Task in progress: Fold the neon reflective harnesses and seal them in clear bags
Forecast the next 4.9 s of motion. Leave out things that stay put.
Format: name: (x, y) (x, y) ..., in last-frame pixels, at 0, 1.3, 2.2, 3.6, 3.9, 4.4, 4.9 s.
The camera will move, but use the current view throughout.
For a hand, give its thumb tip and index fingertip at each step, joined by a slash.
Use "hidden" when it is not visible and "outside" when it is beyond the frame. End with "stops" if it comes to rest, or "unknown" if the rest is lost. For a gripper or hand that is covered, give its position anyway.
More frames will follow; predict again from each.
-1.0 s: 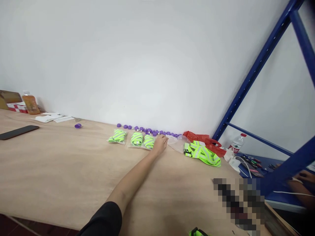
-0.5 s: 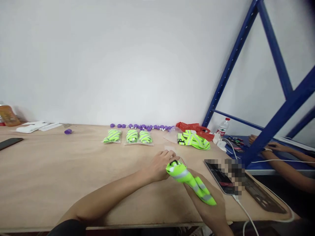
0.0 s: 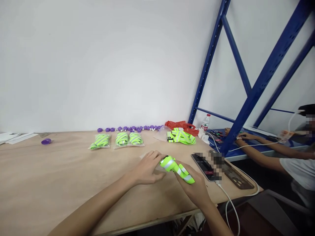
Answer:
neon reflective harness: (176, 168) (164, 172) (162, 170) (154, 189) (155, 181) (153, 174) (156, 171)
clear zip bag: (148, 159) (152, 174) (151, 178) (144, 174) (146, 174) (149, 173) (156, 172)
left hand: (162, 173)/(169, 160) (159, 177)/(166, 166) (162, 176)/(163, 166) (157, 191)/(163, 174) (155, 184)/(159, 169) (163, 184)/(170, 169) (161, 171)/(164, 161)
right hand: (177, 172)/(174, 161) (167, 178)/(163, 175) (168, 174)/(164, 160) (162, 197)/(150, 187) (167, 185)/(159, 178) (162, 175)/(161, 181) (168, 174)/(162, 168)

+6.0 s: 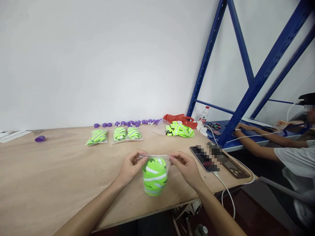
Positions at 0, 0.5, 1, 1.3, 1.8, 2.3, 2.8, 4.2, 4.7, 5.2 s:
neon reflective harness: (155, 176) (156, 177) (156, 177) (157, 178) (157, 181) (150, 144) (147, 127) stops
clear zip bag: (155, 175) (156, 175) (156, 176) (157, 177) (157, 180) (150, 144) (147, 128) stops
neon reflective harness: (180, 130) (180, 130) (180, 130) (180, 130) (180, 130) (180, 130) (180, 130) (180, 130) (180, 130) (184, 124)
left hand: (148, 157)/(147, 156) (143, 157)/(143, 158) (145, 158)/(145, 159) (149, 159)/(149, 160) (156, 162)/(155, 166) (156, 131)/(155, 134) (156, 141)/(156, 140) unknown
right hand: (170, 157)/(169, 159) (170, 157)/(170, 159) (168, 160)/(168, 161) (168, 161)/(169, 163) (164, 164)/(164, 167) (176, 158)/(174, 151) (189, 164)/(186, 163) unknown

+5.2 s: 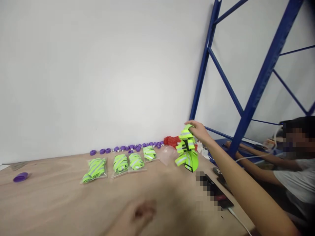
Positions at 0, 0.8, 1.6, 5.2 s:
neon reflective harness: (187, 149) (154, 169) (156, 182) (142, 175)
left hand: (156, 196)/(157, 186) (95, 139)/(93, 134) (123, 168)/(121, 164) (96, 138)/(100, 137)
right hand: (189, 130)/(184, 125) (173, 150)/(168, 144) (168, 144)/(165, 147) (170, 137)/(174, 147)

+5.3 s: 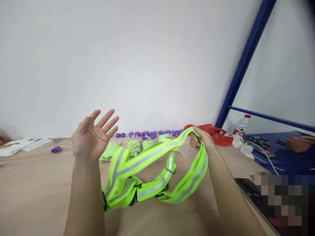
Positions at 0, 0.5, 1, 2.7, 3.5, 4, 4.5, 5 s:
neon reflective harness: (155, 170) (170, 174) (171, 165) (148, 189) (139, 216) (141, 212) (142, 208) (149, 207)
left hand: (95, 114)/(100, 113) (175, 184)/(167, 182) (161, 168)/(153, 165) unknown
right hand: (192, 124)/(196, 137) (195, 128)/(190, 123) (203, 126)/(203, 116) (235, 97)/(232, 98) (154, 206)/(161, 206) (221, 211)/(209, 196) outside/(277, 229) outside

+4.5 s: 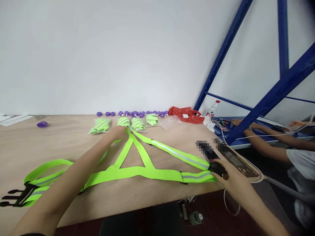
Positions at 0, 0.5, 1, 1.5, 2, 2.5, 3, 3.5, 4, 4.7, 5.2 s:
neon reflective harness: (132, 161) (137, 162) (137, 162) (130, 162) (132, 161) (137, 162) (138, 162) (140, 159) (141, 161) (145, 163) (146, 163)
left hand: (127, 134)/(128, 129) (91, 136)/(93, 135) (34, 190)/(7, 197) (12, 173)/(21, 172) (87, 161)/(85, 157) (135, 176)/(133, 168) (140, 177)/(136, 172) (139, 178)/(139, 165) (104, 188)/(111, 176) (111, 187)/(116, 174) (106, 185)/(112, 171)
right hand: (214, 173)/(212, 162) (208, 181)/(201, 168) unknown

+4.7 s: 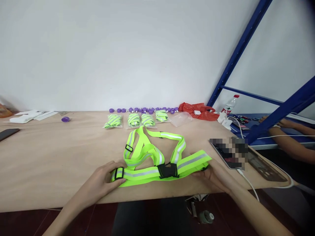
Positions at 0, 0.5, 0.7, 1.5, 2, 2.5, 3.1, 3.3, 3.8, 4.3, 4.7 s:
neon reflective harness: (155, 157) (156, 157) (155, 157) (149, 162) (147, 162) (149, 162) (151, 157) (152, 158) (150, 161) (149, 162) (154, 157)
left hand: (124, 177)/(128, 165) (119, 174)/(124, 162) (111, 176)/(114, 168) (117, 192)/(121, 178) (162, 203)/(164, 175) (161, 203)/(165, 176) (159, 202)/(165, 175) unknown
right hand: (201, 154)/(190, 153) (198, 174)/(190, 165) (201, 174)/(197, 167) (194, 176)/(187, 168) (145, 134)/(143, 129) unknown

